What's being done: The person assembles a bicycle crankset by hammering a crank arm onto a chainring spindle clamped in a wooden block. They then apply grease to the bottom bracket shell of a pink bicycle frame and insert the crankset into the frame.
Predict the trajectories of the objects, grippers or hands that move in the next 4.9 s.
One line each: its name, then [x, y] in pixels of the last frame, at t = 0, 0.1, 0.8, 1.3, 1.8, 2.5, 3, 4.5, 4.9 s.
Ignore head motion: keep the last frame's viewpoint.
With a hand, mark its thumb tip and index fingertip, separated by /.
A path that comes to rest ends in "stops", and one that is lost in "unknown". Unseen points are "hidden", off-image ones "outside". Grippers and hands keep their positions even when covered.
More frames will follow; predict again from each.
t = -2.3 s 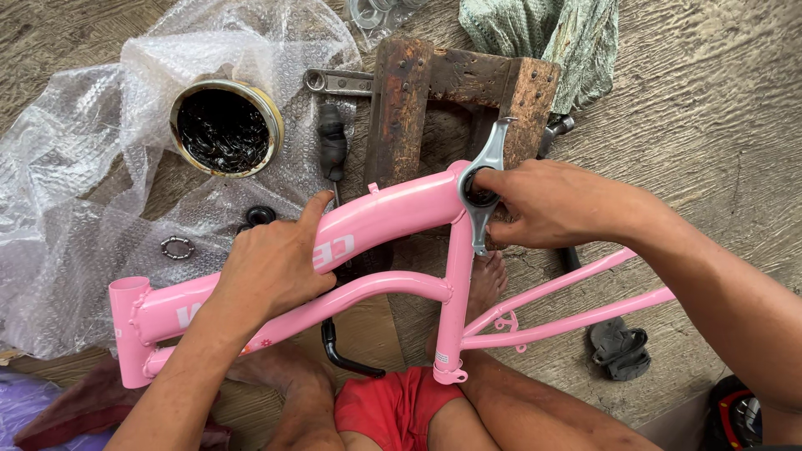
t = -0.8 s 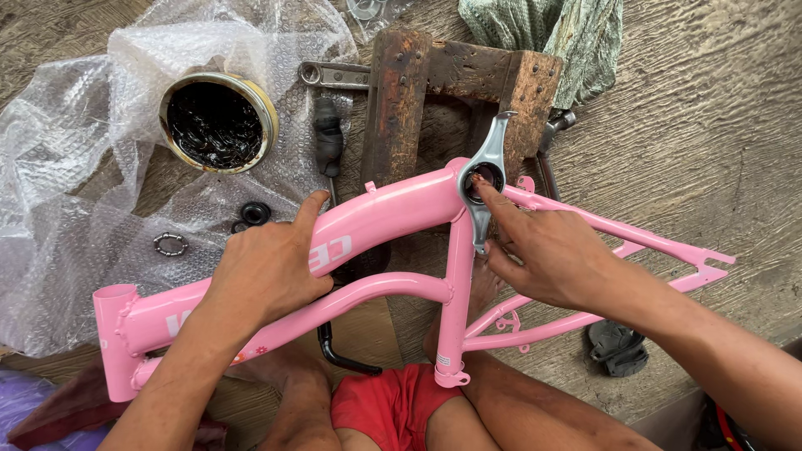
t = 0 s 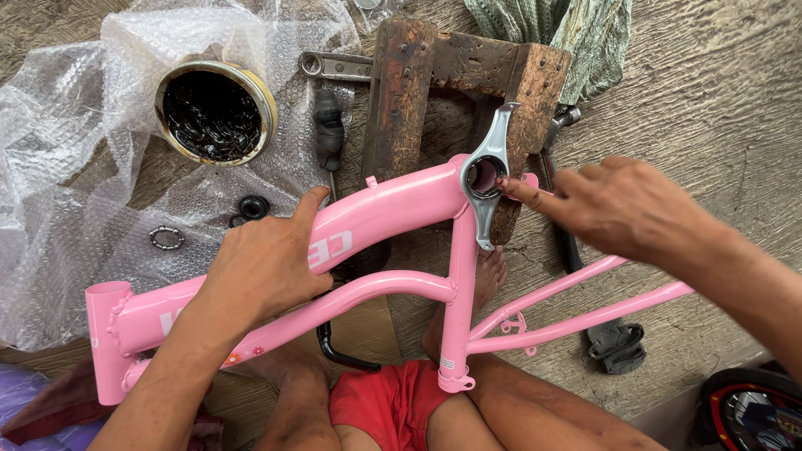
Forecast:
pink bicycle frame: [399, 282] [398, 282] [398, 283] [400, 284] [399, 286] [389, 283] [369, 279] [366, 286] [379, 288]
left hand: [321, 277]/[317, 185] [320, 277]/[316, 184] [320, 280]/[316, 187] [322, 280]/[317, 188] [322, 286]/[316, 192] [311, 280]/[312, 193] [312, 274]/[314, 193] [312, 284]/[314, 204] [306, 290]/[306, 216]
right hand: [568, 203]/[501, 179] [575, 186]/[505, 172] [524, 223]/[489, 172] [552, 182]/[494, 170] [581, 128]/[523, 124] [570, 113]/[572, 40] [376, 116]/[319, 66] [427, 146]/[360, 85] [552, 185]/[492, 164]

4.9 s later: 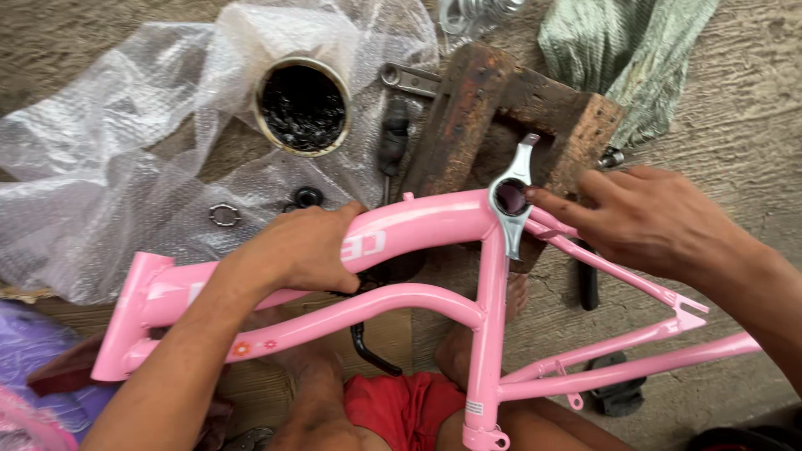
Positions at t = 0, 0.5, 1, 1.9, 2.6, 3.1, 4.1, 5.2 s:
green woven sack: [623, 53] [623, 53] [623, 53] [623, 53] [623, 53] [623, 53] [623, 53] outside
right hand: [591, 222]/[536, 194] [573, 201]/[515, 184] [560, 219]/[531, 194] [543, 230]/[524, 196] [638, 145]/[635, 64] [646, 175]/[618, 153] [648, 83]/[682, 30] [635, 45]/[643, 42]

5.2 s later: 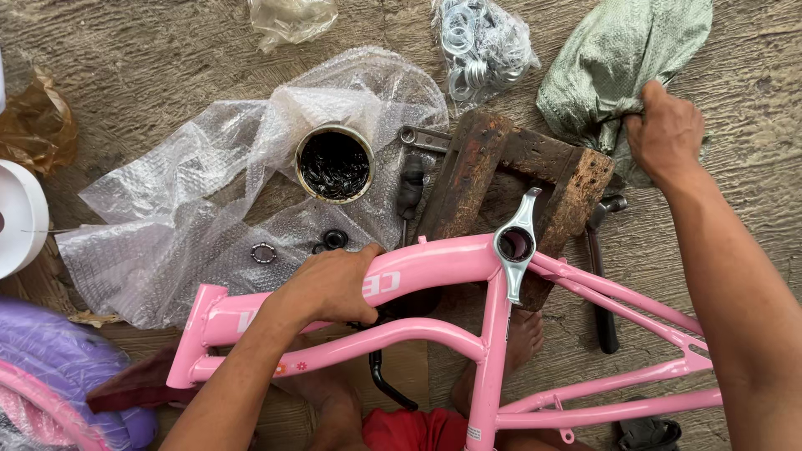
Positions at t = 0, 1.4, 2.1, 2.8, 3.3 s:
green woven sack: [623, 73] [612, 124] stops
black crankset with chainring: [375, 362] [375, 362] [375, 362] [381, 351] [416, 388]
left hand: [365, 319]/[373, 256] [378, 315]/[378, 246] [370, 328]/[366, 256] [392, 394]/[397, 386] [429, 368]/[413, 368]

